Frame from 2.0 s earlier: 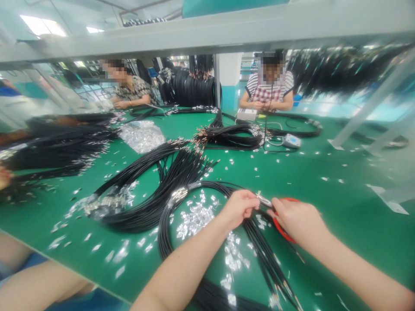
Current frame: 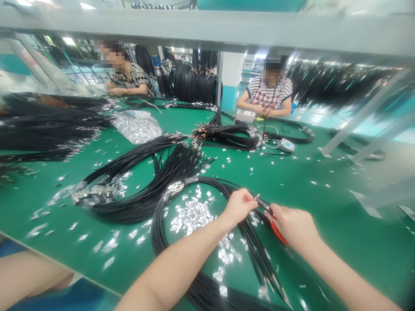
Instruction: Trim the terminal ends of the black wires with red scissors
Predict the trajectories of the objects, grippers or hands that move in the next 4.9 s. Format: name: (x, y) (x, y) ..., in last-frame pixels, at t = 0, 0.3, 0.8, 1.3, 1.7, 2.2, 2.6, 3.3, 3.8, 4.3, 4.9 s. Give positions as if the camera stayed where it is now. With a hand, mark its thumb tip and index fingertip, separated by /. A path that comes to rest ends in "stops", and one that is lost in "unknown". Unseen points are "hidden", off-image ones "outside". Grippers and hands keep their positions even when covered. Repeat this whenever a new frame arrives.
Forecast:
red-handled scissors: (271, 217) (269, 211) (271, 209) (272, 215) (272, 214) (272, 215) (273, 219) (274, 216) (274, 220) (275, 218) (255, 194)
black wire with metal tip: (255, 202) (253, 196) (255, 197) (256, 201) (255, 200) (254, 200) (256, 203) (255, 202) (255, 202) (255, 201) (244, 184)
left hand: (257, 203)/(252, 203) (257, 198)/(252, 199) (259, 198)/(255, 203) (259, 200)/(255, 205) (260, 201)/(254, 204) (259, 202)/(251, 202) (262, 204)/(255, 206) (261, 204)/(253, 205) (257, 205)/(254, 207) (257, 203)/(254, 205) (247, 184)/(246, 182)
right hand: (270, 210)/(277, 215) (267, 205)/(271, 205) (271, 203)/(274, 204) (270, 208)/(279, 215) (272, 206)/(279, 212) (281, 211)/(278, 216) (281, 212)/(281, 218) (281, 208)/(281, 213) (285, 215)/(282, 219) (273, 208)/(277, 212) (244, 192)/(250, 187)

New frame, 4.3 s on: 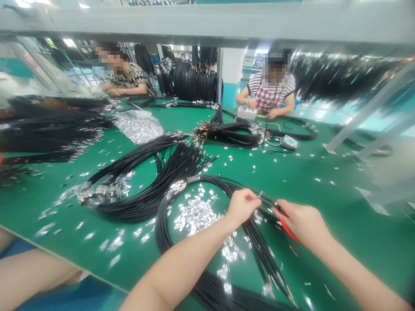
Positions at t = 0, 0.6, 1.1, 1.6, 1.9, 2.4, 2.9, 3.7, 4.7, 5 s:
red-handled scissors: (279, 215) (258, 192) (253, 198) (259, 197) (260, 200) (274, 206) (273, 208) (354, 229) (342, 226) (348, 227)
black wire with metal tip: (258, 199) (247, 181) (248, 185) (253, 186) (250, 184) (248, 182) (249, 187) (266, 190) hidden hidden
black wire with metal tip: hidden hidden hidden hidden hidden hidden hidden hidden (292, 277) (284, 216)
left hand: (261, 201)/(258, 203) (250, 182)/(249, 180) (249, 180)/(246, 180) (252, 184)/(252, 188) (252, 182)/(250, 186) (249, 184)/(246, 184) (248, 190)/(245, 189) (269, 195)/(265, 191) (289, 275)/(288, 278) (285, 221)/(284, 220)
right hand: (277, 206)/(281, 210) (247, 190)/(253, 185) (243, 191)/(250, 189) (249, 190)/(255, 188) (252, 189)/(257, 188) (257, 198)/(261, 210) (262, 198)/(260, 211) (336, 217)/(340, 213) (331, 220)/(335, 214) (331, 217)/(337, 211)

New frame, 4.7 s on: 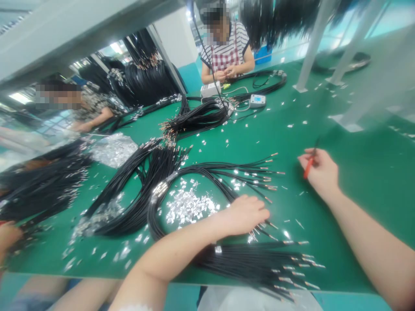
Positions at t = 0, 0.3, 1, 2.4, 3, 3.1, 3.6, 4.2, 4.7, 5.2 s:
red-handled scissors: (311, 161) (307, 160) (241, 155) (233, 163) (239, 171) (239, 171) (244, 166) (238, 164) (240, 162) (238, 167)
black wire with metal tip: (267, 221) (244, 176) (226, 166) (223, 166) (215, 164) (216, 164) (212, 162) (226, 169) (225, 168) (223, 164)
left hand: (265, 220)/(263, 223) (244, 180)/(246, 178) (230, 167)/(228, 172) (228, 169)/(224, 172) (219, 162)/(217, 166) (219, 163)/(217, 166) (217, 163)/(215, 167) (229, 170)/(229, 173) (230, 170)/(224, 173) (225, 166)/(224, 169)
right hand: (299, 159)/(303, 152) (291, 158)/(297, 150) (228, 157)/(233, 148) (221, 162)/(227, 156) (231, 175)/(236, 168) (231, 174)/(236, 169) (231, 169)/(237, 163) (223, 163)/(230, 159) (224, 160)/(231, 158) (222, 163)/(231, 160)

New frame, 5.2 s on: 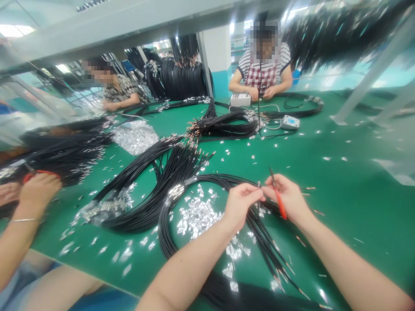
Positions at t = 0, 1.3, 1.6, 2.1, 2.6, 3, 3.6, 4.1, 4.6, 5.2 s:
red-handled scissors: (278, 196) (277, 202) (276, 208) (276, 211) (273, 195) (275, 199) (277, 205) (279, 205) (278, 207) (280, 203)
black wire with metal tip: (259, 188) (250, 184) (250, 183) (252, 183) (248, 179) (255, 186) (257, 188) (256, 193) (257, 193) (256, 189)
left hand: (263, 192)/(261, 194) (252, 181)/(249, 187) (250, 178)/(249, 184) (250, 180)/(249, 184) (254, 179)/(249, 180) (259, 186)/(256, 187) (259, 188)/(258, 188) (264, 192)/(256, 193) (265, 193)/(255, 194) (261, 190)/(259, 193)
right hand: (261, 188)/(268, 184) (257, 196)/(263, 198) (257, 200)/(271, 215) (261, 193)/(259, 211) (264, 196)/(264, 185) (272, 193)/(277, 192) (287, 195)/(282, 196) (278, 196)/(285, 196) (291, 199)/(287, 203) (280, 194)/(286, 196)

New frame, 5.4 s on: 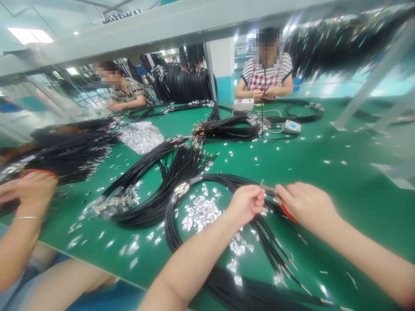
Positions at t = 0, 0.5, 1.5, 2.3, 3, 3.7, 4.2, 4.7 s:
red-handled scissors: (279, 201) (281, 204) (362, 215) (328, 208) (277, 182) (276, 186) (275, 195) (273, 196)
black wire with metal tip: hidden hidden (304, 196) (280, 201) (264, 188) (265, 189) (254, 180) (254, 180)
left hand: (264, 188)/(262, 192) (264, 191)/(260, 195) (301, 207)/(313, 198) (283, 204)/(281, 205) (269, 189)/(263, 191) (270, 190)/(266, 196) (257, 179)/(256, 183) (257, 179)/(254, 184)
right hand: (280, 193)/(284, 193) (289, 195)/(286, 198) (349, 210)/(351, 197) (313, 203)/(314, 187) (267, 179)/(267, 170) (265, 182)/(268, 176) (265, 196)/(265, 186) (263, 195)/(266, 189)

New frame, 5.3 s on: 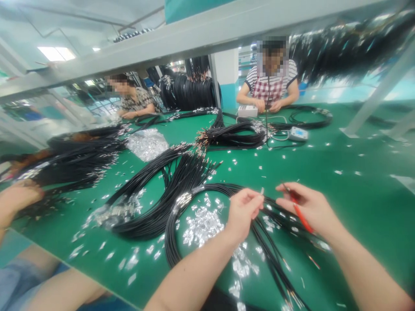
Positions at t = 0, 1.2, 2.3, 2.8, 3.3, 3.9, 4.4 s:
red-handled scissors: (296, 207) (287, 209) (279, 212) (278, 212) (280, 211) (275, 216) (272, 213)
black wire with metal tip: (261, 196) (269, 202) (259, 198) (259, 199) (260, 194) stops
left hand: (264, 196)/(261, 200) (273, 207)/(269, 210) (257, 190)/(257, 191) (257, 189)/(257, 190) (257, 190)/(257, 194) (260, 194)/(259, 195) (260, 192)/(258, 196)
right hand: (275, 200)/(277, 192) (270, 199)/(273, 195) (260, 204)/(269, 197) (261, 205)/(268, 198) (262, 204)/(270, 196) (258, 208)/(266, 199) (257, 207)/(263, 199)

